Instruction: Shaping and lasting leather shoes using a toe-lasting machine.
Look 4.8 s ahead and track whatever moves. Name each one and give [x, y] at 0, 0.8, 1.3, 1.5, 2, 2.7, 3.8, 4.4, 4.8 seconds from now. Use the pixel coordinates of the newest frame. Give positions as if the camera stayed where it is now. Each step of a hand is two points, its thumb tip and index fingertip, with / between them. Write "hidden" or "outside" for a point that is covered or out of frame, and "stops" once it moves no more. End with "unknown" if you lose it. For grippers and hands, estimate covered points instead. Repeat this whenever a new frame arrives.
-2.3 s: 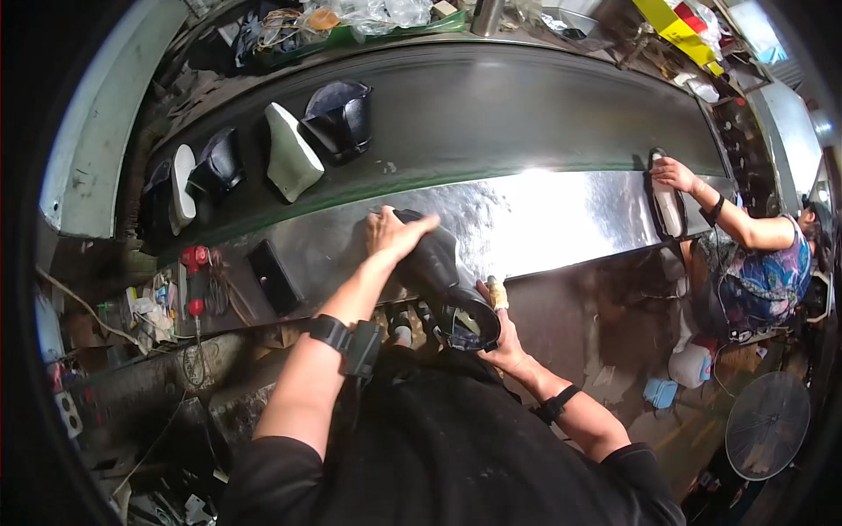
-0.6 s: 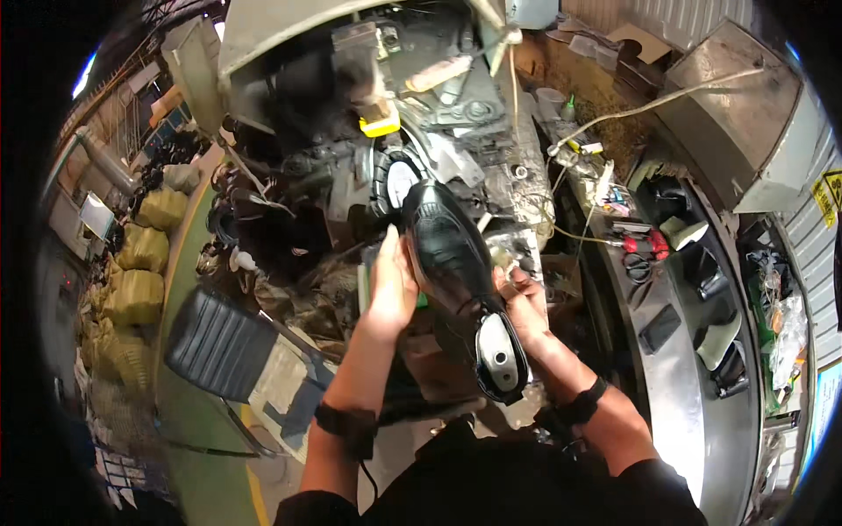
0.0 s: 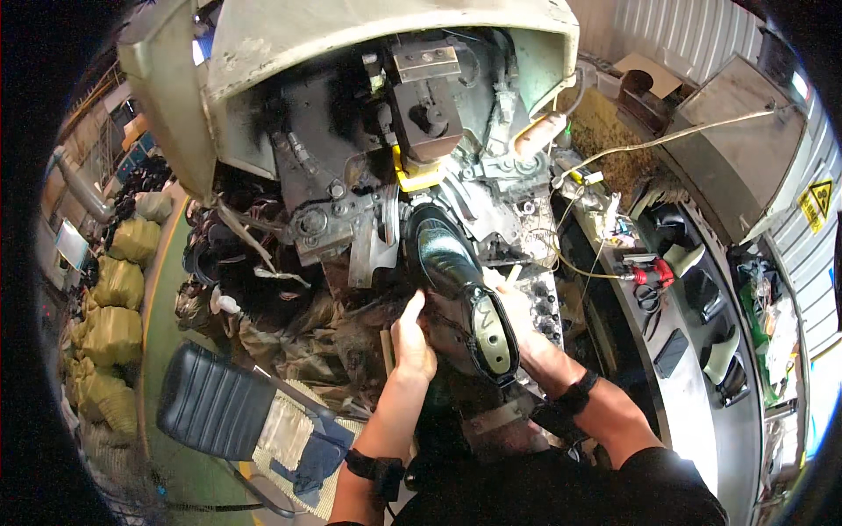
black laced shoe on green last: hidden hidden hidden hidden hidden [436, 476] [439, 458] [478, 440] [671, 419]
left hand: [419, 290]/[434, 283] [416, 294]/[427, 301] [413, 294]/[428, 297] [412, 288]/[431, 293] [424, 306]/[446, 299] [390, 426]/[393, 428] [440, 463]/[412, 446] [321, 375]/[340, 352] [601, 353]/[610, 349]
right hand: [482, 286]/[477, 279] [477, 282]/[472, 272] [477, 280]/[468, 271] [485, 276]/[470, 282] [486, 288]/[455, 289] [566, 308]/[561, 302] [517, 331]/[512, 305] [524, 474]/[541, 408] [667, 439]/[689, 394]

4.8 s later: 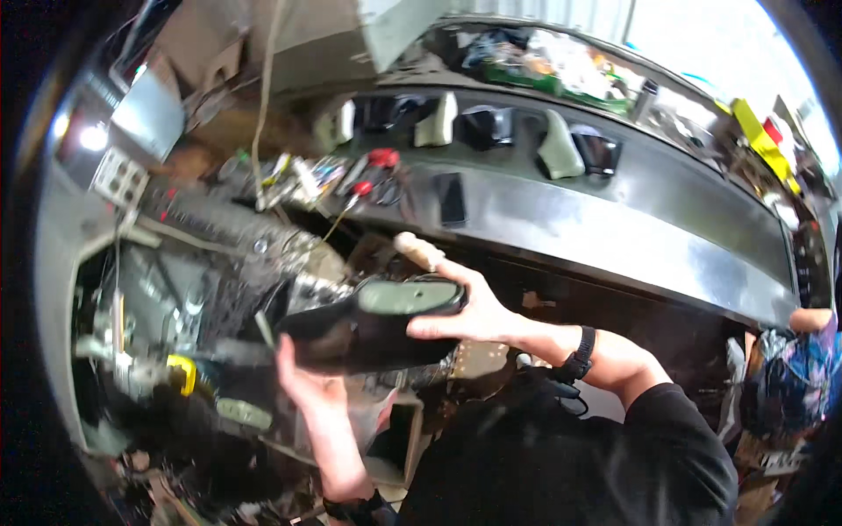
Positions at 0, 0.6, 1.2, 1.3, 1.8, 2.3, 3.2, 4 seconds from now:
black laced shoe on green last: [372, 326] [729, 269] [747, 268] stops
black leather loafer upper: [596, 151] [596, 151] [596, 154] [593, 157] [638, 261] [644, 275] [641, 239] [569, 251]
pale green shoe last, size 43: [558, 147] [558, 147] [558, 147] [558, 147] [558, 147] [566, 151] [595, 215] [589, 286]
left hand: [286, 338]/[308, 316] [467, 301]/[458, 297] [459, 282]/[455, 266] [468, 269]/[467, 255] [575, 177]/[579, 171] [572, 183]/[546, 151] [590, 202]/[593, 224] [558, 193]/[551, 203]
right hand: [422, 329]/[413, 258] [731, 286]/[732, 300] [607, 169]/[623, 184] [604, 170]/[620, 178] [648, 307]/[660, 307] [647, 327]/[664, 332] [665, 263]/[680, 252] [575, 296]/[605, 265]

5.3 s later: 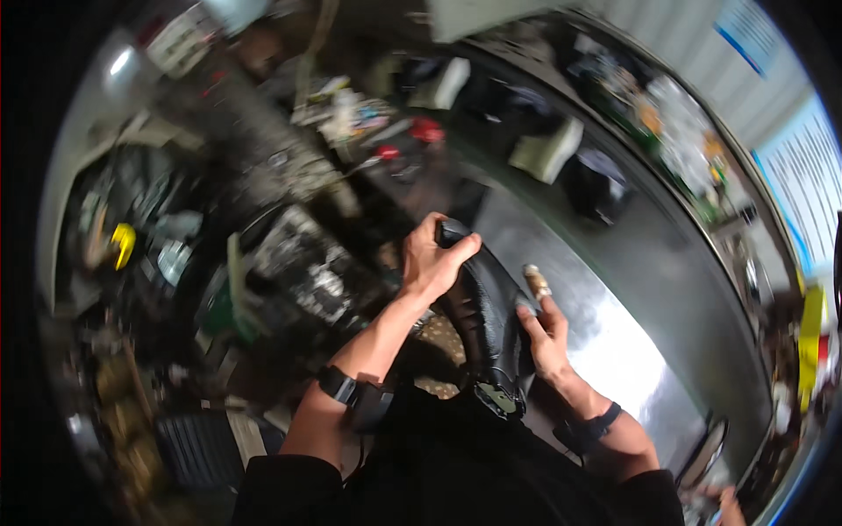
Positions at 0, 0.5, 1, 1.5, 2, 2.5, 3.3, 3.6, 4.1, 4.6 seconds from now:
black leather loafer upper: [484, 313] [260, 333] [194, 324] [186, 297] [190, 281] [200, 283] [206, 285] [200, 286] stops
pale green shoe last, size 43: [495, 397] [260, 404] [185, 376] [172, 337] [170, 315] [182, 321] [184, 324] [181, 323] [174, 323] [181, 323]
left hand: [475, 238]/[458, 234] [195, 285]/[217, 272] [160, 312]/[157, 303] [161, 301]/[164, 296] [169, 297]/[185, 286] [182, 301]/[192, 299] [191, 303]/[201, 293] [182, 301]/[196, 289] [180, 305]/[194, 286] [186, 301]/[193, 307]
right hand: [522, 308]/[526, 289] [273, 307]/[276, 309] [203, 309]/[204, 303] [192, 287]/[197, 277] [202, 271]/[206, 263] [212, 273]/[214, 263] [206, 269]/[207, 265] [207, 267]/[206, 277] [202, 273]/[203, 273] [210, 273]/[214, 264]

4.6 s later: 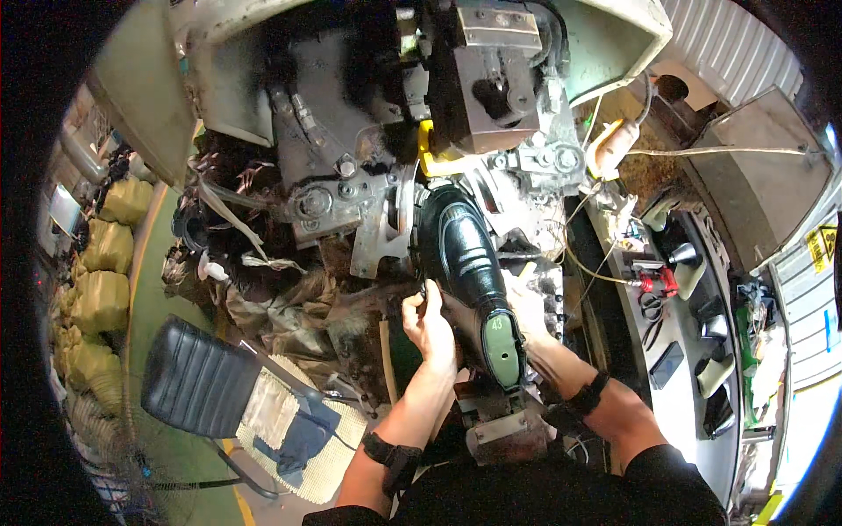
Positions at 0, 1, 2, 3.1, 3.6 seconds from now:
black leather shoe on marked green last: hidden hidden hidden [574, 507] [678, 470]
pale green shoe last, size 43: [500, 348] [482, 352] [498, 345] hidden hidden
left hand: [429, 283]/[429, 295] [418, 276]/[428, 277] [471, 381]/[467, 363] [372, 381]/[421, 345] [629, 404]/[625, 394]
right hand: [498, 283]/[492, 271] [496, 270]/[484, 265] [503, 288]/[479, 301] [547, 503]/[588, 448] [679, 484]/[676, 476]

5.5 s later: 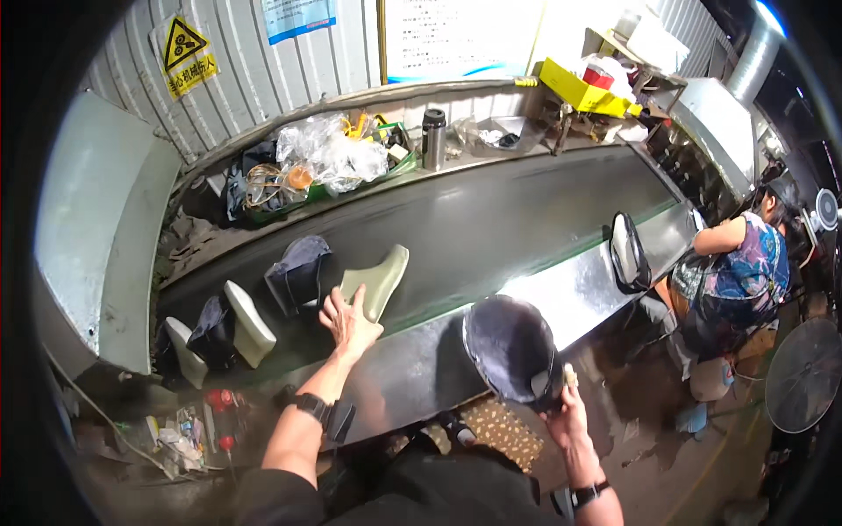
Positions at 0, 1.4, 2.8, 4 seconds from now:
black leather loafer upper: [513, 350] [442, 376] [378, 464] outside
pale green shoe last: [375, 283] [467, 405] [457, 490] outside
left hand: [378, 327]/[362, 288] [384, 328]/[381, 338] [305, 445]/[300, 447] outside
right hand: [567, 387]/[568, 370] [467, 430]/[484, 376] [379, 428]/[372, 409] outside

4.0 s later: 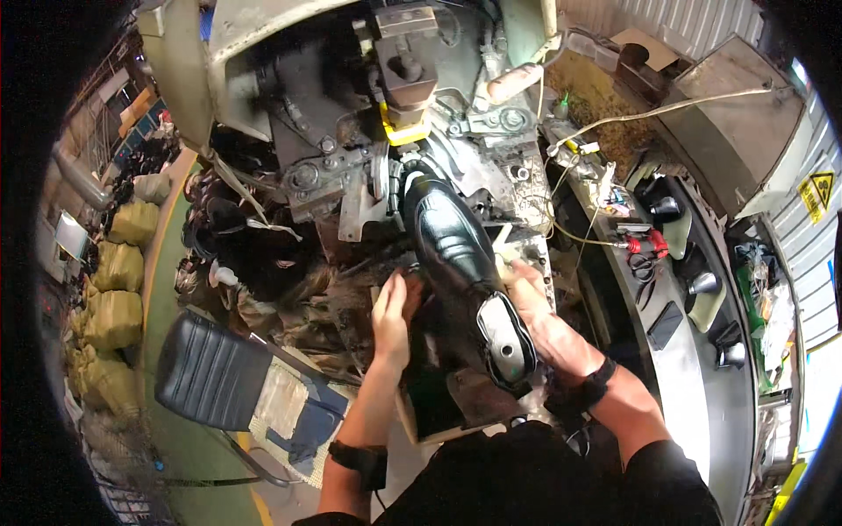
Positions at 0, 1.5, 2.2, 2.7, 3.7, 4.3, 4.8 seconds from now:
black leather loafer upper: [460, 270] [438, 236] [438, 239] [438, 234] stops
pale green shoe last: [503, 339] [462, 291] [460, 292] [458, 288] stops
left hand: [407, 280]/[407, 267] [401, 244]/[414, 251] [401, 246]/[414, 246] [403, 245]/[424, 244] [359, 361]/[357, 358] [407, 365]/[408, 347] [423, 370]/[421, 344]
right hand: [499, 265]/[498, 251] [470, 234]/[466, 227] [471, 232]/[460, 224] [478, 232]/[456, 238] [540, 262]/[535, 256] [484, 298]/[496, 245] [479, 296]/[473, 273]

